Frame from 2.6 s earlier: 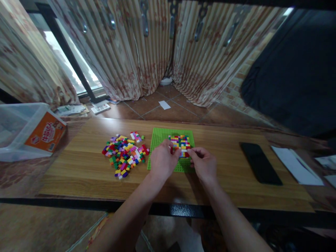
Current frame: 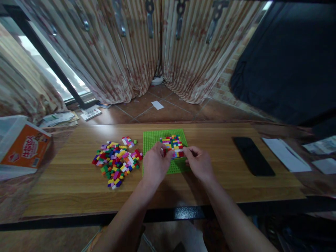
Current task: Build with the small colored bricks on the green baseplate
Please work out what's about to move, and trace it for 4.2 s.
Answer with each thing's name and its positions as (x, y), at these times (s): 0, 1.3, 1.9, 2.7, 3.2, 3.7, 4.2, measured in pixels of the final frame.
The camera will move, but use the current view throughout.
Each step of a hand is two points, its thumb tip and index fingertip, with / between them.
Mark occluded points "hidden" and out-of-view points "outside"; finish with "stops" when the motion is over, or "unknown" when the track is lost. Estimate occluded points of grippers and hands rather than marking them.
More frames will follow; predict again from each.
small green brick: hidden (183, 146) (177, 152) (179, 152) hidden hidden hidden
left hand: (171, 150)/(167, 150) (160, 140)/(173, 144) (170, 151)/(174, 153) (174, 156)/(178, 153) (175, 155)/(179, 155) (173, 155)/(177, 153) (162, 141)/(168, 144)
right hand: (184, 148)/(183, 155) (185, 149)/(182, 148) (179, 151)/(176, 151) (180, 151)/(177, 153) (178, 146)/(182, 140) (176, 146)/(179, 141) (189, 140)/(186, 139)

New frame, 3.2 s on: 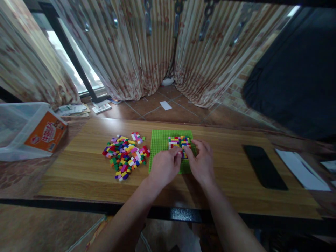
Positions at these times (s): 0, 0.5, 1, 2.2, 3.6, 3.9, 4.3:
small yellow brick: hidden hidden hidden (195, 149) (190, 145) (187, 145) hidden
left hand: (183, 155)/(187, 155) (181, 155)/(185, 153) (172, 140)/(177, 143) (164, 136)/(169, 141) (179, 146)/(178, 147) (178, 146)/(177, 147) (175, 147)/(176, 148)
right hand: (186, 146)/(191, 141) (184, 146)/(187, 142) (199, 142)/(195, 141) (196, 149)/(194, 150) (190, 143)/(189, 145) (187, 143)/(187, 145) (187, 144)/(187, 146)

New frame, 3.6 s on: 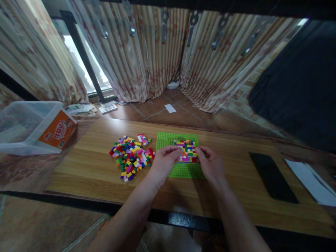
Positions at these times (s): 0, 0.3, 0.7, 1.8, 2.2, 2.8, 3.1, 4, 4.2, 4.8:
small lime green brick: hidden hidden hidden hidden hidden hidden (186, 156) (192, 159) (190, 158) hidden
left hand: (186, 150)/(184, 151) (185, 150)/(184, 151) (182, 150)/(182, 152) (146, 147)/(150, 143) (150, 143)/(152, 142) (176, 148)/(177, 144) (188, 156)/(187, 148) (174, 153)/(177, 151) stops
right hand: (196, 148)/(194, 149) (193, 148)/(192, 150) (193, 149)/(192, 150) (195, 152)/(194, 146) (195, 152)/(195, 149) (208, 151)/(201, 149) (191, 159)/(185, 154) (194, 159)/(193, 162) stops

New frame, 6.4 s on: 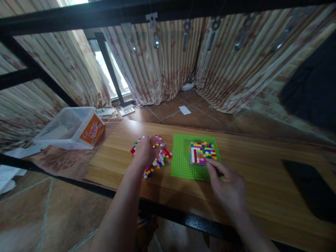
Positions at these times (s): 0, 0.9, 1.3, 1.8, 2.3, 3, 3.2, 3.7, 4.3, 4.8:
small lilac brick: hidden hidden (202, 160) (210, 163) (222, 161) (213, 160) (212, 161) (210, 161) hidden hidden
left hand: (156, 146)/(159, 143) (162, 144)/(165, 143) (206, 165)/(207, 162) (215, 167)/(210, 165) (211, 161)/(207, 158) (196, 153)/(194, 152) (194, 154)/(194, 153) (193, 156)/(195, 155) stops
right hand: (208, 165)/(204, 161) (210, 166)/(204, 161) (209, 163)/(206, 157) (211, 165)/(209, 165) (223, 160)/(219, 155) (215, 161)/(212, 162) (213, 162)/(211, 163) (212, 162)/(210, 163) (212, 164)/(210, 164) (212, 165)/(207, 162)

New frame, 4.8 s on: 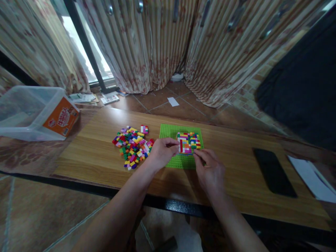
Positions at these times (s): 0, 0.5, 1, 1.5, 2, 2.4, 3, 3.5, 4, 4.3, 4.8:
small red brick: hidden hidden (188, 153) (202, 150) (200, 150) (197, 149) hidden hidden hidden hidden hidden
left hand: (180, 148)/(181, 147) (190, 150)/(187, 146) (195, 162)/(194, 151) (188, 152)/(187, 146) (184, 149)/(183, 143) (182, 148)/(182, 144) (182, 148)/(183, 144) (182, 148)/(183, 144) (183, 149)/(183, 146) (186, 150)/(185, 146) (191, 153)/(188, 148)
right hand: (195, 154)/(191, 152) (197, 154)/(192, 151) (194, 158)/(185, 155) (204, 152)/(199, 152) (202, 152)/(199, 153) (199, 150)/(196, 151) (202, 149)/(201, 150) (198, 149)/(200, 149) (197, 148)/(199, 149) (199, 148)/(201, 148) (189, 156)/(185, 151)

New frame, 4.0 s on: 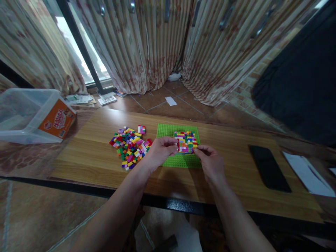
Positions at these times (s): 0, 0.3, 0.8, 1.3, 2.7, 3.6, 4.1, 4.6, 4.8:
small white brick: hidden (181, 148) (184, 151) (187, 155) hidden hidden hidden hidden hidden
left hand: (180, 149)/(180, 145) (182, 149)/(181, 145) (187, 152)/(185, 148) (189, 153)/(186, 150) (178, 145)/(179, 144) (174, 145)/(175, 141) (176, 148)/(179, 144) (174, 146)/(177, 144) (155, 139)/(160, 137)
right hand: (193, 147)/(196, 148) (196, 147)/(198, 147) (186, 155)/(182, 150) (188, 156)/(186, 157) (198, 148)/(195, 150) (197, 149)/(194, 150) (196, 148)/(195, 149) (196, 148)/(195, 150) (199, 147)/(197, 149)

